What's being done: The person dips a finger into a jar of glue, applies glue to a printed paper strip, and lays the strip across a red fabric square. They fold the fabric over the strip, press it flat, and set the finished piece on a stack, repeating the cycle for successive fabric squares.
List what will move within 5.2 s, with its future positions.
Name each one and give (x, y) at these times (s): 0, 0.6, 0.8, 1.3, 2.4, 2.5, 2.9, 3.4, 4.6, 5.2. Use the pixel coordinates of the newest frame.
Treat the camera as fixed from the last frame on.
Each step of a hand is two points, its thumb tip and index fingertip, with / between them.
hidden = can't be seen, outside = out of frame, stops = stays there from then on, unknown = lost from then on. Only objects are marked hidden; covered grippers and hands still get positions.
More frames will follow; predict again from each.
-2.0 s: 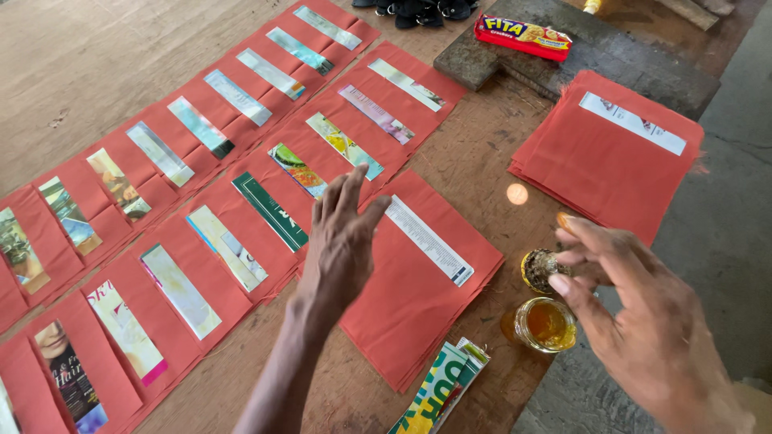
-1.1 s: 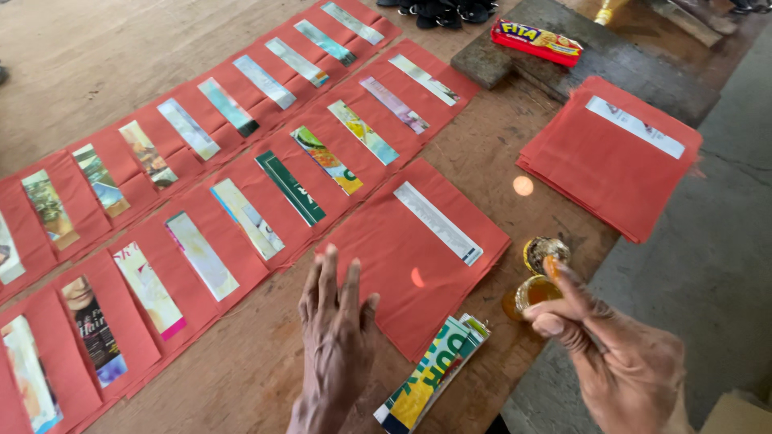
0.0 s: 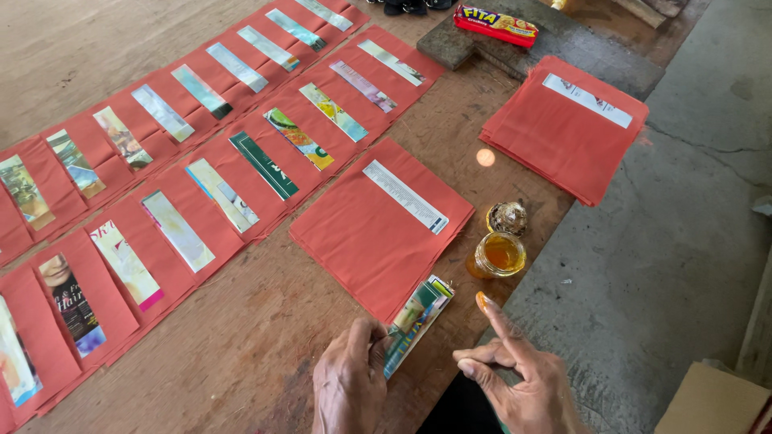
green and yellow paper strip with white RISE & SHINE side: (404, 332) (405, 336) (406, 333) (442, 344) (466, 342) (466, 341) (466, 346) stops
left hand: (389, 341)/(379, 335) (390, 343)/(380, 338) (390, 350)/(375, 335) (428, 360)/(434, 339) (451, 358)/(456, 335) (453, 358)/(456, 336) (451, 361)/(455, 339) (450, 364)/(457, 339) (420, 353)/(415, 338) (405, 362)/(420, 330)
right hand: (467, 363)/(486, 295) (455, 346)/(470, 306) (465, 349)/(473, 301) (496, 353)/(518, 306) (524, 296)/(500, 249) (527, 301)/(510, 255) (599, 354)/(631, 298) (498, 388)/(497, 310) (493, 398)/(487, 332) (496, 380)/(476, 305)

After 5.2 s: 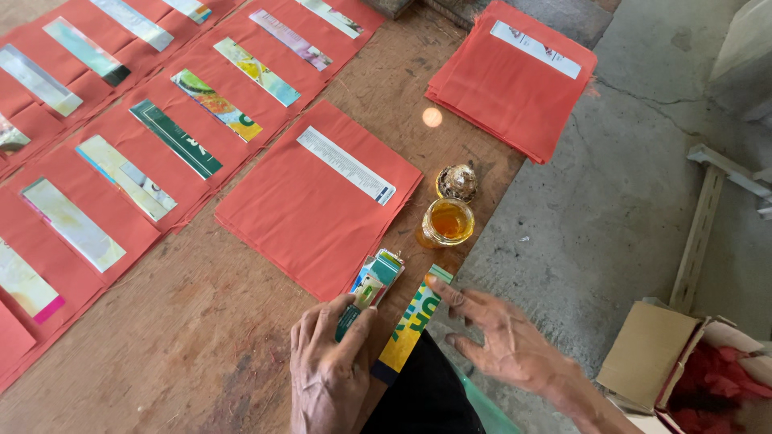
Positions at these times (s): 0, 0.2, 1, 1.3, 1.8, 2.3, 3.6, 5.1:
left hand: (358, 339)/(371, 306) (359, 326)/(359, 304) (321, 332)/(317, 317) (321, 333)/(319, 318) (318, 339)/(319, 323) (322, 339)/(324, 324) (358, 376)/(351, 354) (380, 388)/(375, 362)
right hand: (453, 346)/(430, 273) (446, 371)/(414, 308) (446, 380)/(396, 340) (449, 388)/(394, 350) (427, 400)/(390, 350) (489, 344)/(433, 296) (442, 375)/(388, 341) (413, 346)/(411, 333)

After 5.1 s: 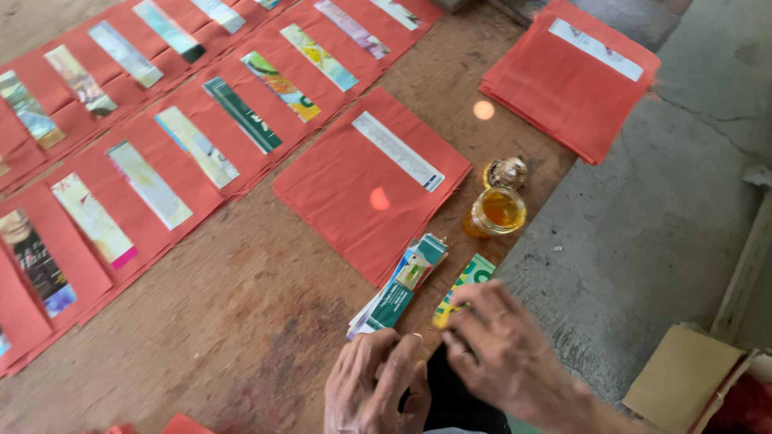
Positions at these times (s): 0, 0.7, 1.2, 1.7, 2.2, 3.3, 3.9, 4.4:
green and yellow paper strip with white RISE & SHINE side: (454, 300) (452, 299) (341, 313) (465, 257) (385, 297) (371, 286) (407, 271) (376, 288)
red fabric square: (183, 426) outside outside (296, 396) (294, 412) (225, 362) (237, 358) (222, 369)
left hand: (416, 371)/(414, 344) outside/(203, 416) (154, 423)/(129, 420) (377, 414)/(384, 403) (287, 372)/(262, 353) (230, 391)/(194, 352) (247, 389)/(158, 382) (300, 378)/(291, 371)
right hand: (450, 334)/(450, 321) (495, 309)/(489, 295) (385, 309)/(380, 294) (519, 269)/(528, 252) (437, 308)/(431, 291) (419, 291)/(414, 270) (455, 275)/(454, 259) (429, 289)/(426, 271)

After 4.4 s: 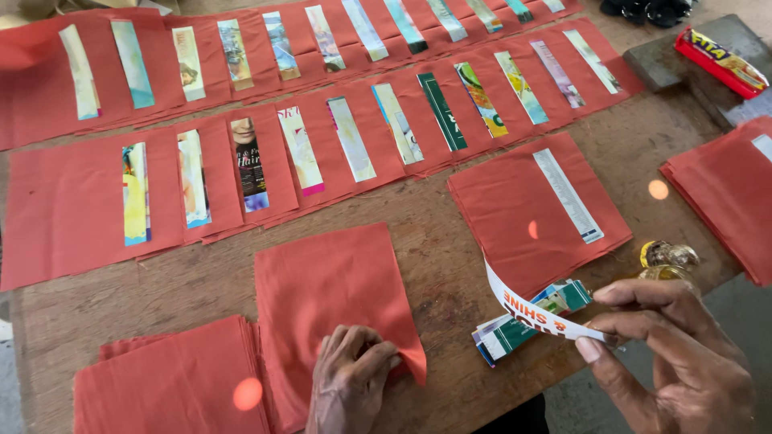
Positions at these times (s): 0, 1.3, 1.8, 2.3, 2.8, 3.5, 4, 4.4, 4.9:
green and yellow paper strip with white RISE & SHINE side: (531, 315) (437, 328) (379, 318) (357, 304) (358, 305) (356, 305) (353, 301) (347, 297) (347, 297)
red fabric square: (335, 319) (365, 330) stops
left hand: (394, 360)/(391, 349) (371, 339)/(383, 335) (335, 349)/(322, 350) (325, 341)/(313, 345) (328, 345)/(315, 347) (325, 347)/(314, 347) (317, 335)/(295, 341) (277, 342)/(253, 344) (312, 321)/(257, 305)
right hand: (588, 338)/(595, 322) (513, 342)/(512, 324) (436, 312)/(443, 308) (411, 297)/(420, 290) (409, 296)/(421, 287) (407, 297)/(418, 288) (406, 293)/(425, 280) (423, 272)/(440, 240) (422, 276)/(435, 238)

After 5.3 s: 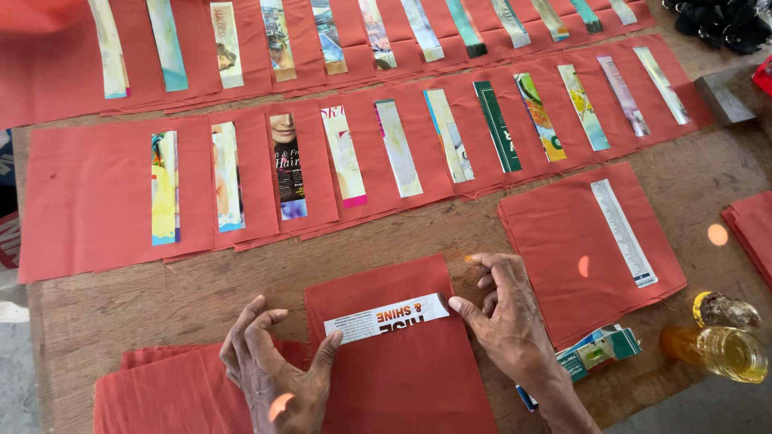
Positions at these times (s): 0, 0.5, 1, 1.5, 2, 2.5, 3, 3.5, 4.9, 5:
red fabric square: (394, 350) (394, 350) (394, 350) (394, 350) (394, 350) (394, 350) (394, 350) (394, 350) (404, 358) (407, 364)
left hand: (341, 338)/(281, 316) (342, 337)/(283, 315) (341, 336)/(284, 316) (339, 338)/(283, 316) (398, 356)/(372, 306) (368, 361)/(318, 321) (377, 370)/(338, 329) (428, 353)/(407, 303) (345, 321)/(314, 293) (356, 336)/(320, 302)
right hand: (452, 301)/(470, 259) (456, 300)/(470, 260) (460, 302)/(473, 258) (432, 369)/(461, 301) (442, 348)/(452, 288) (431, 344)/(435, 289) (436, 344)/(459, 284) (446, 335)/(465, 276) (447, 329)/(474, 254) (449, 335)/(495, 232)

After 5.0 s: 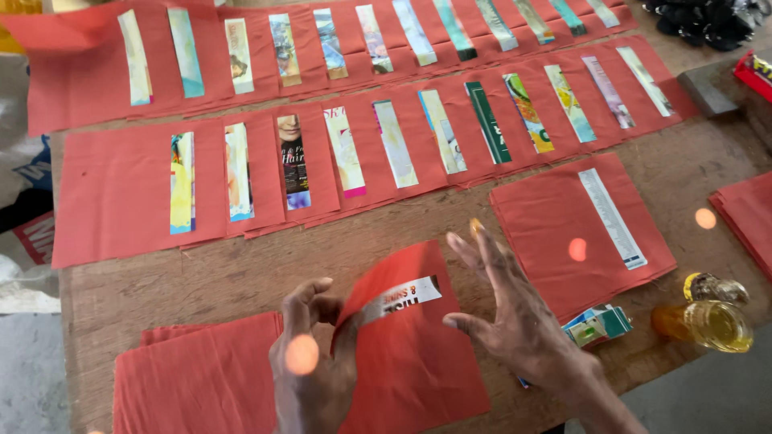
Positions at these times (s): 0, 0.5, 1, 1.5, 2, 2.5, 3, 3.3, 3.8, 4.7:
green and yellow paper strip with white RISE & SHINE side: (388, 303) (422, 328) (449, 339) (420, 303) (468, 297) (518, 291) (569, 285) (554, 291) (528, 300) (606, 231)
red fabric square: (404, 342) (431, 376) (449, 387) (418, 331) (507, 293) (582, 345) (586, 321) (526, 350) (524, 335) (580, 253)
left hand: (357, 320)/(323, 287) (407, 328)/(376, 248) (406, 321)/(369, 242) (332, 322)/(278, 252) (493, 346)/(479, 191) (480, 303)/(504, 195) (453, 290)/(450, 213) (448, 299)/(466, 280) (419, 283)/(395, 256) (518, 216)/(522, 185)
right hand: (445, 319)/(485, 217) (423, 346)/(396, 216) (441, 333)/(441, 185) (490, 275)/(511, 155) (516, 323)/(535, 216) (568, 319)/(632, 199) (702, 283)/outside (642, 333)/outside (571, 313)/(594, 215) (636, 273)/(659, 209)

